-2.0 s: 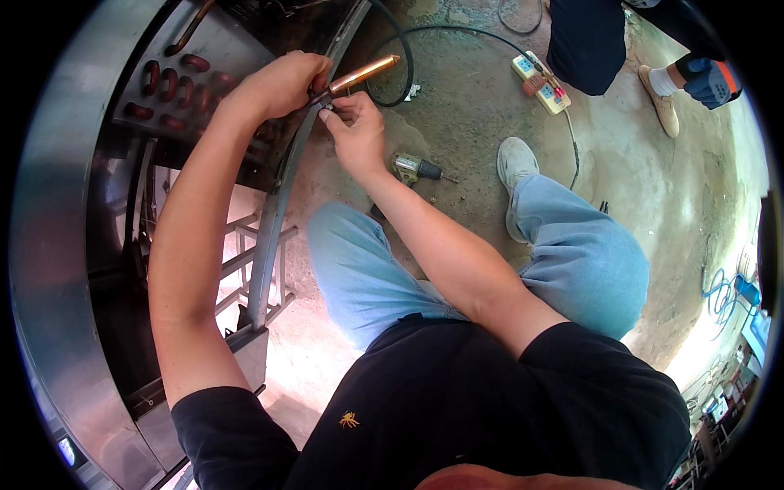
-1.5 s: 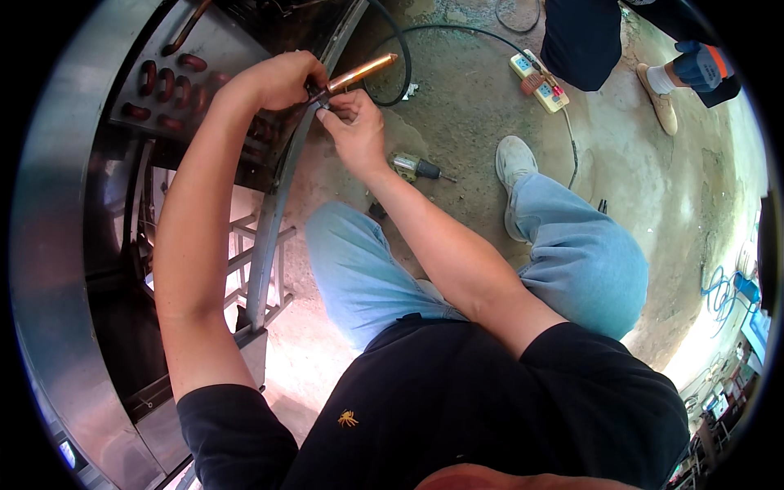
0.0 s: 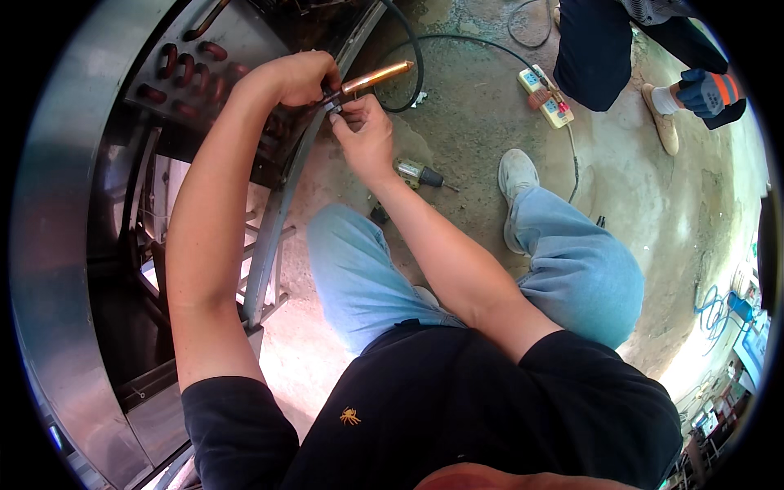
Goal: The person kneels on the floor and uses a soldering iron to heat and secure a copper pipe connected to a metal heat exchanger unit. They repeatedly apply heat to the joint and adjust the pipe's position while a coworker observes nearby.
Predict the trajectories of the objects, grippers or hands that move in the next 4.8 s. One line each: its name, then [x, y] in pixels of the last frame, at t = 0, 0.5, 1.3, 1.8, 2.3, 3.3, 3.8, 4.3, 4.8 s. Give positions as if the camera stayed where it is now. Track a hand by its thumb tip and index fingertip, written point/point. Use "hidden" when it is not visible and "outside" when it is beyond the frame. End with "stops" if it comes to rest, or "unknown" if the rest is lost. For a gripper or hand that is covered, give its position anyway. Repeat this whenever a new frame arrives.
right hand: [340, 112]/[344, 109] [336, 111]/[342, 105] [336, 112]/[339, 109] [338, 110]/[343, 106] [346, 102]/[338, 106] [347, 103]/[326, 121] stops

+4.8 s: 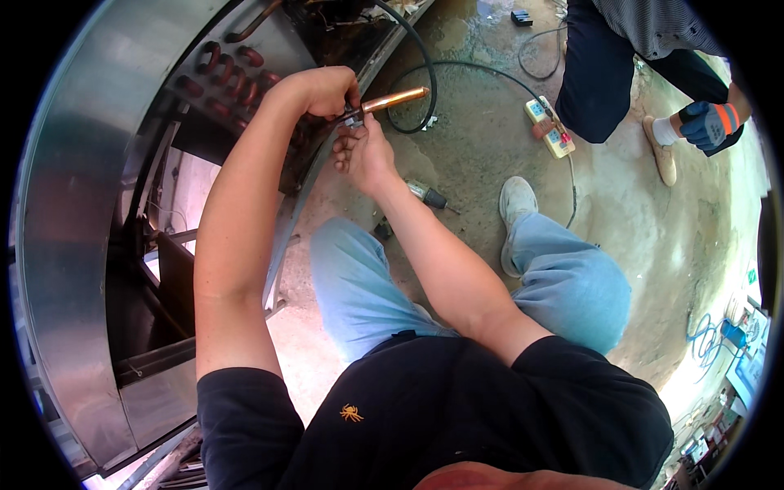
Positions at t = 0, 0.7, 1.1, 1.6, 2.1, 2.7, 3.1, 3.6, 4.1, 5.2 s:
left hand: [334, 112]/[353, 106] [335, 110]/[353, 106] [335, 110]/[353, 104] [335, 112]/[354, 106] [335, 113]/[355, 105] [335, 113]/[356, 106] [335, 111]/[355, 105] [337, 115]/[355, 107] [307, 101]/[313, 84] [260, 89]/[203, 87]
right hand: [363, 117]/[344, 132] [363, 118]/[343, 132] [361, 118]/[345, 133] [365, 116]/[346, 130] [360, 119]/[346, 130] [366, 118]/[347, 133] [360, 118]/[348, 130] [362, 123]/[346, 133] [365, 117]/[354, 131] [351, 116]/[362, 126]

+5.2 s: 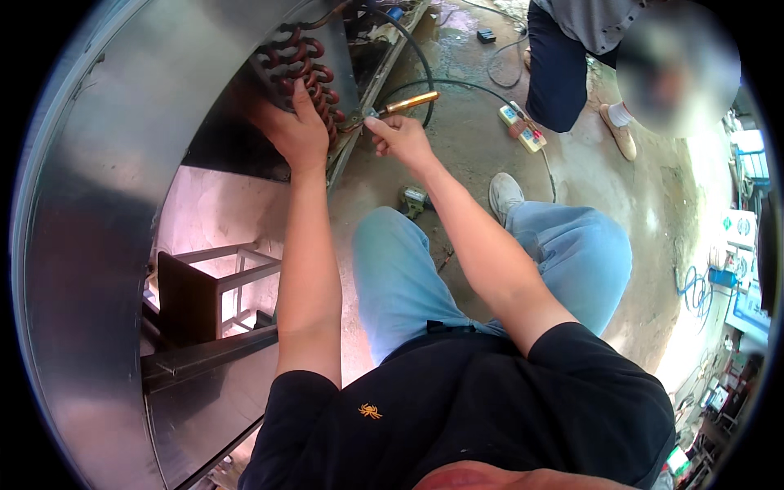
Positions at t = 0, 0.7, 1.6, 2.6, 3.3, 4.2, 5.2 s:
left hand: [306, 82]/[247, 76] [308, 86]/[248, 83] [339, 162]/[298, 128] [342, 196]/[315, 180] [325, 150]/[283, 142] stops
right hand: [369, 120]/[374, 132] [365, 101]/[373, 114] [412, 66]/[398, 85] [455, 73]/[423, 100] [376, 110]/[362, 103] [378, 120]/[366, 129] [374, 127]/[362, 143]

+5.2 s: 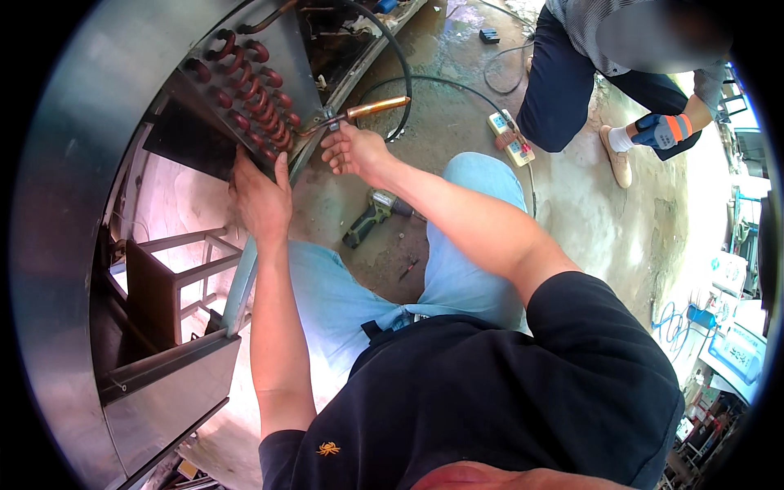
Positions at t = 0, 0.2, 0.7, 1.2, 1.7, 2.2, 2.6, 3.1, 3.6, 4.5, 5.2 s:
left hand: [283, 154]/[240, 146] [283, 156]/[239, 147] [440, 215]/[435, 200] [597, 327]/[604, 293] [586, 317]/[596, 302] [553, 386]/[577, 376] [527, 389]/[571, 363] [313, 124]/[322, 100] [322, 113]/[328, 100] stops
right hand: [339, 129]/[325, 145] [337, 154]/[341, 165] [414, 89]/[418, 77] [399, 39]/[414, 35] [397, 65]/[412, 60] [327, 108]/[340, 105] [367, 140]/[382, 139] [338, 116]/[329, 117] [338, 120]/[327, 115] [335, 120]/[330, 116] [331, 125]/[324, 122]

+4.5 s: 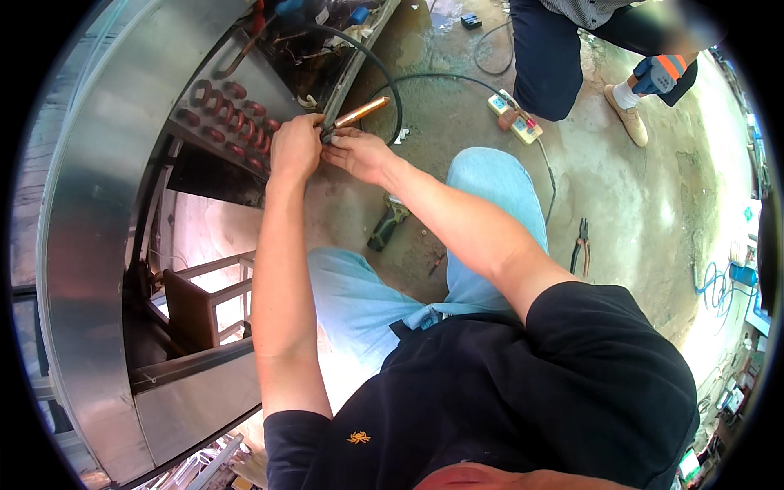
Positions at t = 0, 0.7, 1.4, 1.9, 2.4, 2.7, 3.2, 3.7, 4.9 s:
right hand: [333, 133]/[329, 130] [330, 138]/[325, 136] [325, 145]/[336, 131] [323, 146]/[321, 136] [329, 138]/[323, 133] [319, 151]/[318, 140] [324, 147]/[319, 141] stops

